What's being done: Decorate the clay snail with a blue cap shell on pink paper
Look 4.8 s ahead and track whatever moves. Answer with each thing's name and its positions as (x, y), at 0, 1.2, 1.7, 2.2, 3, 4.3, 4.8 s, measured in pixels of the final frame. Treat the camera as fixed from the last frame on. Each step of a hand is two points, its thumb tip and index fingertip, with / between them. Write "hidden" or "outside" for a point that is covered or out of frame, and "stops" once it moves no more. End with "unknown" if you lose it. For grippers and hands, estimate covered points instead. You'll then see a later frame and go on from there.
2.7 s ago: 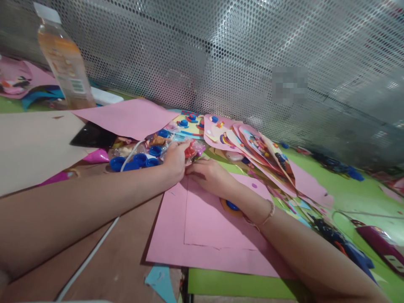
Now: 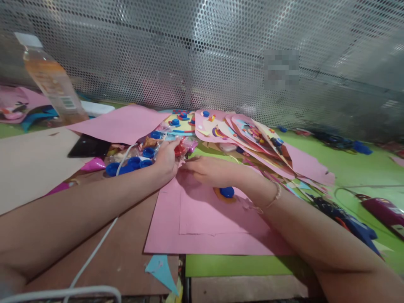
red clay in clear plastic bag: (181, 149) (182, 149) (181, 150) (181, 150) (183, 148) (192, 144) (201, 154)
left hand: (180, 140)/(178, 142) (181, 140)/(178, 143) (182, 140)/(179, 143) (182, 141)/(180, 143) (184, 133)/(188, 135) (201, 148)/(199, 145) (211, 159)/(212, 158)
right hand: (195, 172)/(184, 176) (200, 156)/(200, 158) (194, 183)/(185, 183) (157, 236)/(163, 191) (143, 234)/(147, 197) (224, 158)/(219, 157) (224, 164)/(216, 157)

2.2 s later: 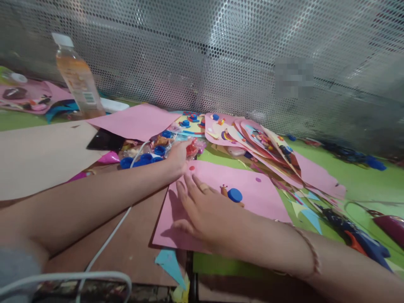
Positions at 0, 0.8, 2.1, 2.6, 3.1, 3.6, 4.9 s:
red clay in clear plastic bag: (191, 149) (194, 147) (204, 144) (212, 154) (217, 159) (215, 157) (223, 159)
orange-brown clay in clear plastic bag: (160, 141) (160, 141) (160, 141) (160, 141) (160, 141) (160, 141) (193, 133)
left hand: (194, 140)/(192, 142) (196, 133)/(199, 136) (213, 149)/(211, 145) (222, 160)/(223, 159) (228, 166)/(227, 161) (225, 164)/(224, 162) (195, 147)/(196, 139)
right hand: (168, 228)/(174, 186) (157, 224)/(159, 190) (233, 161)/(228, 159) (235, 165)/(228, 158) (237, 164)/(238, 162) (232, 170)/(221, 170) (234, 167)/(224, 161)

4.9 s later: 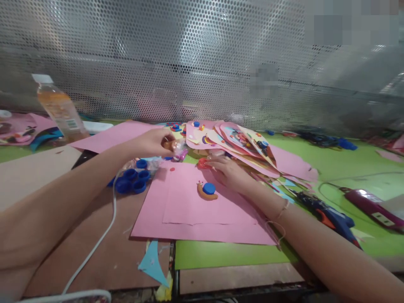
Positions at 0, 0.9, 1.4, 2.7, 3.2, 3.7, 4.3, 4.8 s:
orange-brown clay in clear plastic bag: (169, 145) (195, 169) (194, 176) (195, 174) (196, 181) (197, 178) (199, 174) (198, 172)
left hand: (172, 157)/(174, 149) (198, 170)/(189, 176) (199, 179)/(191, 183) (195, 174)/(193, 180) (196, 181)/(191, 184) (200, 180)/(197, 181) (199, 178)/(202, 172) (199, 175)/(202, 172)
right hand: (213, 169)/(204, 165) (206, 170)/(200, 169) (205, 178)/(195, 188) (209, 172)/(199, 172) (210, 185)/(202, 191) (208, 187)/(202, 192) (209, 174)/(203, 175) (203, 178)/(200, 176)

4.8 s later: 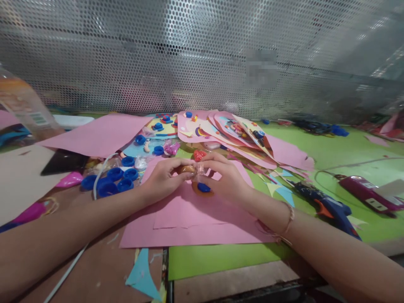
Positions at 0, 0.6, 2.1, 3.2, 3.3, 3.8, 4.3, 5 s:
orange-brown clay in clear plastic bag: (191, 170) (192, 173) (187, 169) (178, 140) stops
small orange-brown clay piece: hidden hidden (213, 154) (208, 160) (209, 160) (206, 162) (209, 160) (223, 145)
left hand: (192, 173)/(195, 169) (191, 168)/(185, 181) (186, 162)/(184, 172) (177, 155)/(175, 138) (177, 154)/(176, 138) (179, 161)/(184, 153) stops
right hand: (197, 175)/(193, 174) (202, 167)/(200, 172) (210, 152)/(212, 156) (206, 157)/(206, 156) (205, 159)/(209, 160) (204, 162)/(202, 159) (205, 160)/(207, 157) (221, 148)/(228, 142)

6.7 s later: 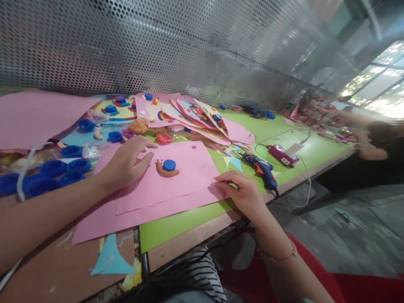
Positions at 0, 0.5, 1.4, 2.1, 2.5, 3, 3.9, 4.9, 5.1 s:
left hand: (152, 153)/(156, 152) (152, 154)/(156, 152) (176, 189)/(184, 186) (185, 235)/(197, 202) (184, 236)/(197, 202) (186, 234)/(198, 204) (186, 235)/(197, 204) stops
right hand: (220, 182)/(213, 183) (219, 186)/(204, 185) (229, 193)/(210, 184) (225, 195)/(210, 181) (222, 192)/(209, 183) (229, 190)/(214, 180) (225, 192)/(214, 181) (218, 201)/(207, 185) (215, 206)/(204, 188)

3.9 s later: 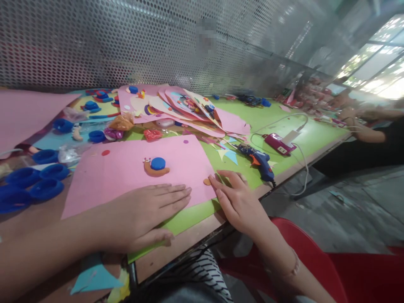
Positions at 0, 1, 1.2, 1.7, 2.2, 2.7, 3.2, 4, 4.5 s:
pale yellow clay in clear plastic bag: hidden hidden hidden outside outside outside outside outside (54, 113)
left hand: (177, 240)/(190, 204) (177, 242)/(188, 202) (177, 242)/(190, 201) (175, 246)/(187, 202) (167, 225)/(182, 196) (51, 153)/(62, 153) outside outside (91, 124)/(87, 119)
right hand: (219, 189)/(207, 178) (211, 200)/(199, 183) (209, 204)/(197, 186) (205, 198)/(195, 187) (164, 153)/(155, 152) (167, 155)/(158, 153) (168, 157)/(160, 154) (168, 158)/(160, 154) (167, 154)/(159, 152)

